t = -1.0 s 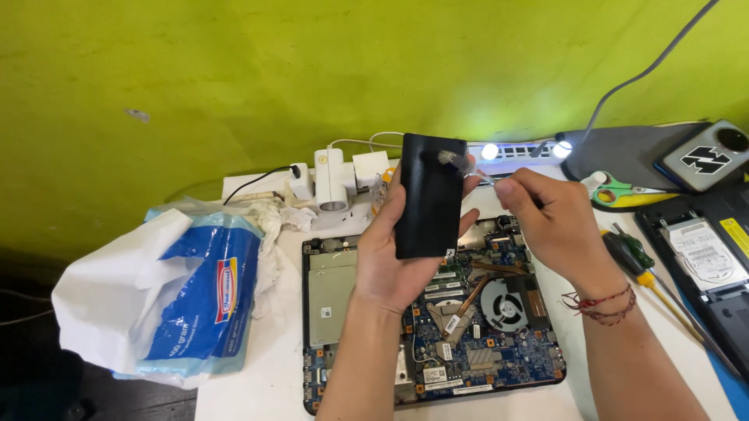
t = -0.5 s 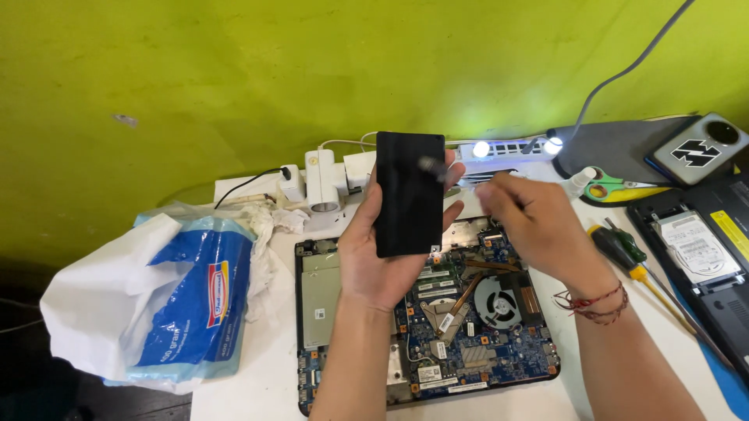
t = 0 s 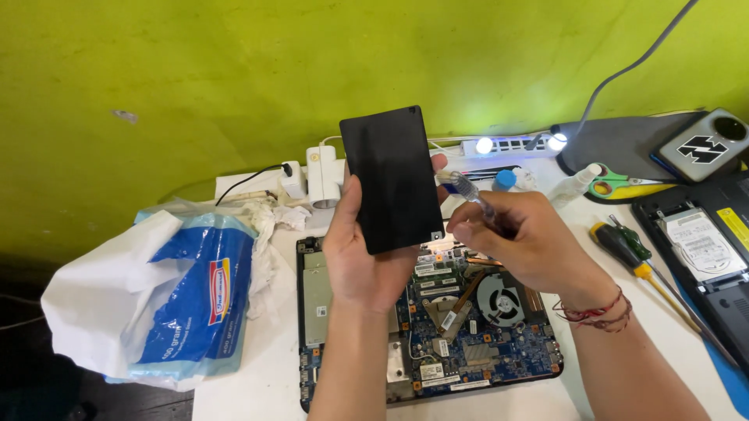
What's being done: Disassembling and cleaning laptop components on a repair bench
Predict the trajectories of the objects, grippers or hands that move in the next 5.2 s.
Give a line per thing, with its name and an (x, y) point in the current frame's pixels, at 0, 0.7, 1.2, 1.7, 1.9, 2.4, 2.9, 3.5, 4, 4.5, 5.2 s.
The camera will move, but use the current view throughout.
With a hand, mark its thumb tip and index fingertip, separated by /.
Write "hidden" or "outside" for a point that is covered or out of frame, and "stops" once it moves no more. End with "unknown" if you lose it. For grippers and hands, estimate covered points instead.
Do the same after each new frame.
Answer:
black plastic laptop cover panel: (392, 179) (400, 166) (405, 168) (403, 166) (404, 167) (402, 166) (404, 167) (427, 194) (434, 205) (449, 236) (457, 241)
clear-handled toothbrush: (490, 215) (504, 192) (497, 197) (497, 196) (500, 195) (495, 184) (494, 178) (502, 161) (495, 162) (474, 181) (485, 180)
left hand: (356, 180)/(401, 141) (448, 195)/(450, 178) (444, 195)/(435, 182) (444, 197)/(434, 181) (443, 197)/(436, 179) (445, 196)/(435, 180) (445, 195)/(435, 183) (430, 187)/(331, 156) (432, 192)/(402, 173) (448, 204)/(446, 194) (451, 203)/(449, 199)
right hand: (455, 230)/(453, 236) (463, 202)/(451, 200) (455, 205)/(448, 207) (457, 205)/(448, 203) (459, 208)/(449, 203) (463, 211)/(451, 204) (465, 213)/(453, 206) (483, 181)/(471, 183) (484, 177)/(475, 189) (461, 190)/(452, 197) (465, 194)/(463, 203)

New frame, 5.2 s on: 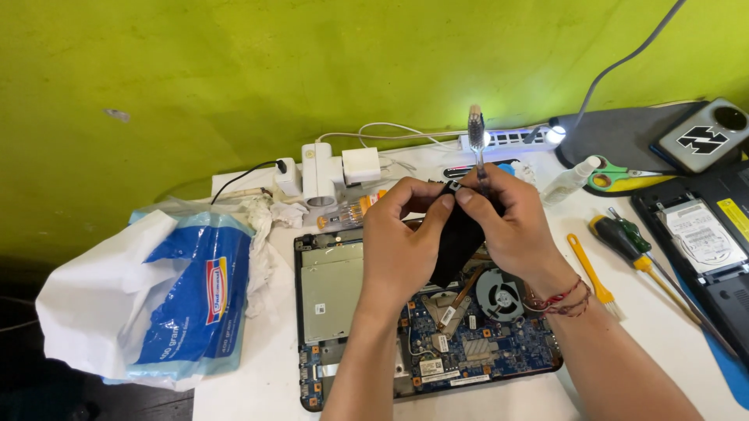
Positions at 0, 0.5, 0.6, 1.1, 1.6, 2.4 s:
black plastic laptop cover panel: (454, 236) (453, 236) (455, 236) (459, 247) (419, 190) (420, 181)
clear-handled toothbrush: (482, 173) (483, 173) (486, 174) (483, 173) (503, 145) (468, 174)
left hand: (447, 198)/(446, 193) (444, 198)/(442, 193) (448, 200)/(447, 195) (456, 205)/(456, 197) (414, 191)/(409, 187) (412, 182)/(407, 179)
right hand: (462, 188)/(460, 197) (458, 189)/(459, 201) (462, 186)/(463, 206) (467, 177)/(470, 207) (492, 154)/(476, 161) (452, 190)/(458, 201)

